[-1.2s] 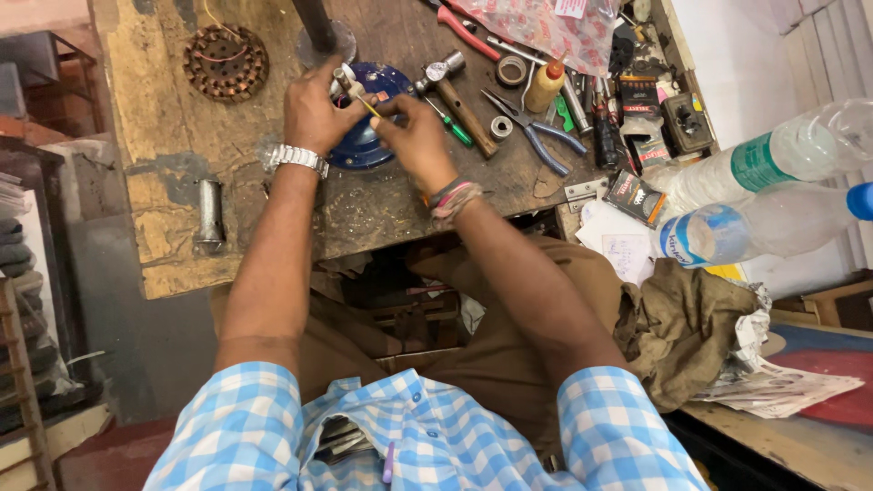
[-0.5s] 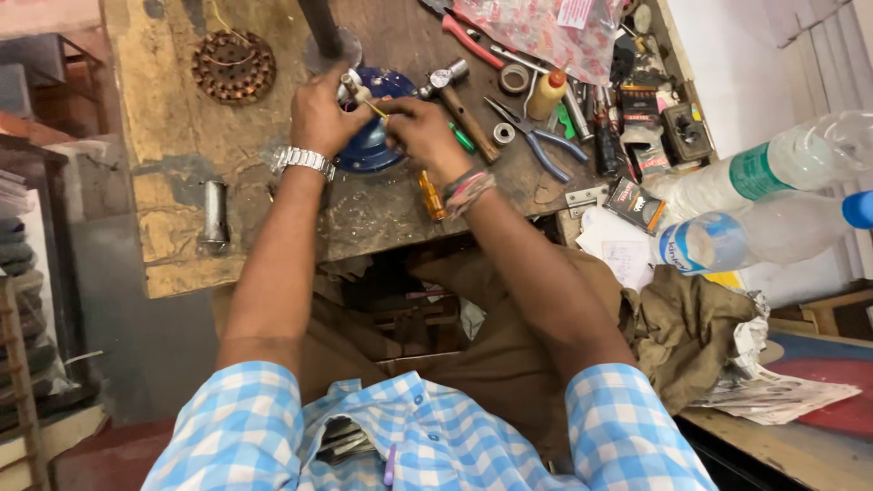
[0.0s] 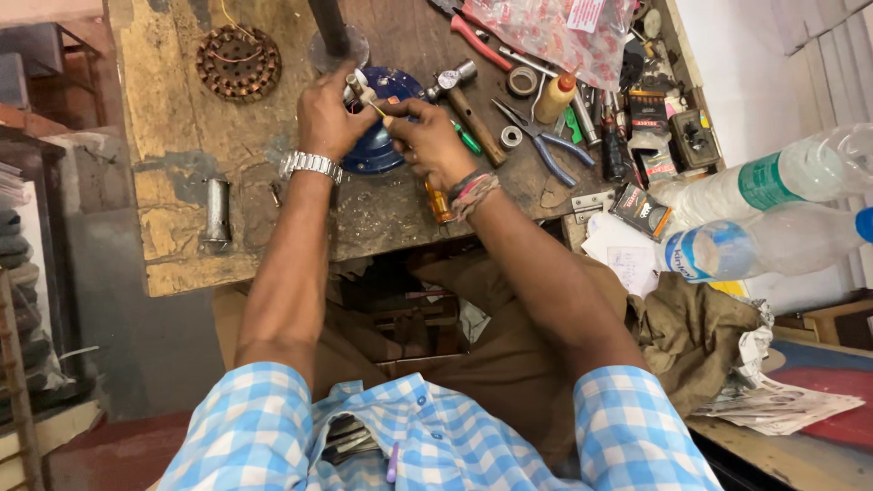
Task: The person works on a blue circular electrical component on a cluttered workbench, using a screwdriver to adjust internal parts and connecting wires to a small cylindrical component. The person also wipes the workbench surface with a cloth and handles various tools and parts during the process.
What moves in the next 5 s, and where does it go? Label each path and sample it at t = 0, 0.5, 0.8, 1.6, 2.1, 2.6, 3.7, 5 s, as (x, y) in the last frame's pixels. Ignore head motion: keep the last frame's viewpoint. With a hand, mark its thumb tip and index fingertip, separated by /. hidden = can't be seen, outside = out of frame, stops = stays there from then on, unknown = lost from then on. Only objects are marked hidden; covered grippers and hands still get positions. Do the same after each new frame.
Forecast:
small yellow screwdriver: (382, 115) (380, 115) (387, 122) (388, 115) (384, 115) (384, 114) (390, 113) (486, 142)
left hand: (374, 104)/(353, 59) (380, 104)/(355, 59) (386, 103)/(354, 55) (386, 102)/(355, 55) (380, 102)/(358, 56) (377, 103)/(358, 58) (380, 97)/(361, 52) (544, 451)/(563, 447)
right hand: (385, 124)/(381, 115) (382, 125)/(377, 110) (383, 130)/(380, 111) (395, 125)/(392, 115) (389, 125)/(382, 107) (384, 123)/(380, 102) (402, 139)/(386, 105) (484, 156)/(482, 134)

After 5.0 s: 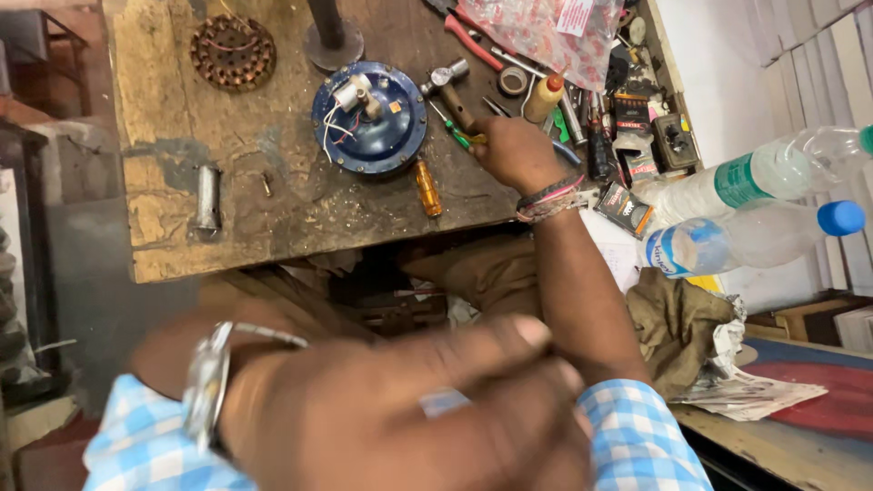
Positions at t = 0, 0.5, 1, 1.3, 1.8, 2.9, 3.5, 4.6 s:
right hand: (474, 153)/(472, 132) (474, 154)/(474, 134) (473, 154)/(471, 132) (467, 148)/(460, 138) (442, 150)/(433, 142) (367, 140)/(355, 122) (370, 134)/(363, 122) (398, 123)/(396, 110)

